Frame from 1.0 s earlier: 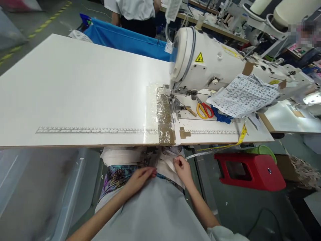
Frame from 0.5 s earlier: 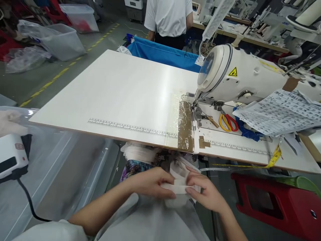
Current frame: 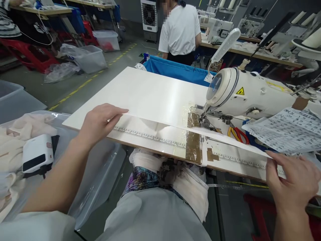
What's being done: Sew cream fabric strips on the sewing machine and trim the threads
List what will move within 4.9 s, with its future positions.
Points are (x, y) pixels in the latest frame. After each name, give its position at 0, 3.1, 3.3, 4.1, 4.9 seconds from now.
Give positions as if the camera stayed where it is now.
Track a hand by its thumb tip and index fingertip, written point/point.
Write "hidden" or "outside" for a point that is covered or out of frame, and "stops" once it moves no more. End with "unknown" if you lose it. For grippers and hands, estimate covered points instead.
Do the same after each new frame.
cream fabric strip: (197, 131) (183, 145) (186, 146) (179, 170) (180, 178)
right hand: (267, 160)/(259, 153) (238, 168)/(235, 158) (222, 168)/(220, 157) (204, 183)/(189, 174) (185, 167)/(189, 171)

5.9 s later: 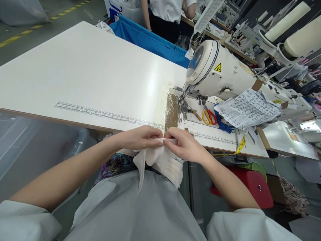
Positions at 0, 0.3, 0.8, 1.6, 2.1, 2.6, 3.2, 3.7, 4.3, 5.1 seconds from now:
cream fabric strip: (155, 154) (158, 153) (160, 155) (163, 152) (163, 152) (165, 149) (160, 146) (154, 142) (156, 151) (159, 147)
left hand: (165, 145)/(157, 147) (165, 141)/(156, 145) (166, 144)/(160, 148) (155, 145)/(148, 151) (142, 144)/(140, 147) (138, 135)/(136, 140) (136, 123)/(138, 129) (152, 133)/(162, 133) (153, 143)/(155, 135) (150, 141)/(157, 142)
right hand: (166, 141)/(171, 144) (166, 140)/(169, 141) (165, 141)/(170, 144) (178, 143)/(182, 149) (187, 147)/(192, 154) (193, 151)/(195, 156) (182, 155)/(180, 156) (173, 146)/(169, 140) (169, 139)/(167, 141) (170, 140)/(170, 143)

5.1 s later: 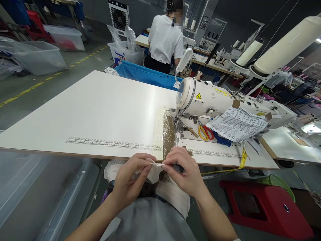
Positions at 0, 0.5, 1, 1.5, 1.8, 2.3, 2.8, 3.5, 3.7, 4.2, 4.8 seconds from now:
cream fabric strip: (155, 173) (154, 171) (163, 170) (154, 172) (155, 172) (147, 179) (146, 179) (148, 180) (149, 183) (149, 184) (149, 186)
red and yellow scissors: (204, 131) (204, 131) (204, 131) (204, 133) (209, 164) (178, 170) (176, 171) (178, 172) (173, 172) (177, 173) (170, 171)
left hand: (147, 166)/(153, 167) (156, 175)/(157, 156) (159, 164)/(160, 163) (155, 161)/(156, 164) (155, 166)/(159, 168) (148, 169)/(152, 172) (148, 169)/(149, 174) (150, 170)/(149, 178) (153, 172)/(149, 179) (155, 174)/(151, 181) (157, 176)/(151, 181)
right hand: (165, 164)/(164, 167) (166, 165)/(165, 168) (167, 162)/(169, 166) (204, 136)/(206, 136) (199, 164)/(202, 159) (181, 177)/(188, 168) (179, 177)/(187, 169) (184, 174)/(189, 172) (179, 174)/(185, 170) (182, 173)/(190, 173) (174, 170)/(181, 168)

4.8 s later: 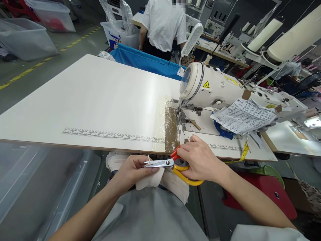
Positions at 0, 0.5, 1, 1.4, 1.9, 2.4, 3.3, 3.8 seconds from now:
cream fabric strip: (152, 178) (154, 177) (148, 171) (148, 174) (142, 185) (145, 182) (139, 168) (164, 115)
red and yellow scissors: (174, 165) (188, 158) (206, 123) (209, 126) stops
left hand: (159, 168)/(153, 173) (162, 166)/(155, 174) (153, 161)/(150, 165) (148, 183)/(147, 185) (141, 185)/(147, 181) (142, 174)/(141, 172) unknown
right hand: (177, 163)/(184, 161) (179, 155)/(192, 158) (204, 132)/(203, 133) (156, 164)/(153, 172) (140, 172)/(140, 168) (146, 175)/(148, 171) (182, 182)/(180, 183) (231, 139)/(225, 129)

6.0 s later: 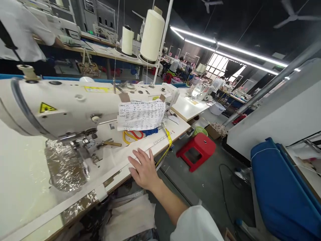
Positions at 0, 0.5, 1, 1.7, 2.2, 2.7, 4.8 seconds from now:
cream fabric strip: (65, 203) (40, 224) outside hidden hidden hidden hidden
cream fabric strip: hidden hidden hidden outside outside outside (80, 194)
right hand: (129, 169)/(127, 159) (130, 172)/(130, 158) (118, 215)/(113, 210) outside (118, 222)/(128, 218) (140, 149)/(132, 147) (133, 167)/(131, 156)

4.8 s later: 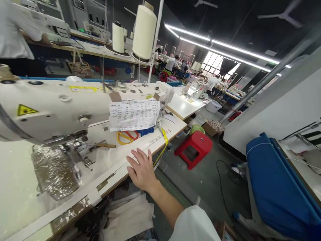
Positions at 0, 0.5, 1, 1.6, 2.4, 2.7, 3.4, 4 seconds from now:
cream fabric strip: (70, 200) (79, 192) outside outside outside outside outside outside
right hand: (128, 168)/(125, 158) (138, 157)/(138, 149) (111, 190)/(106, 179) outside outside outside outside outside

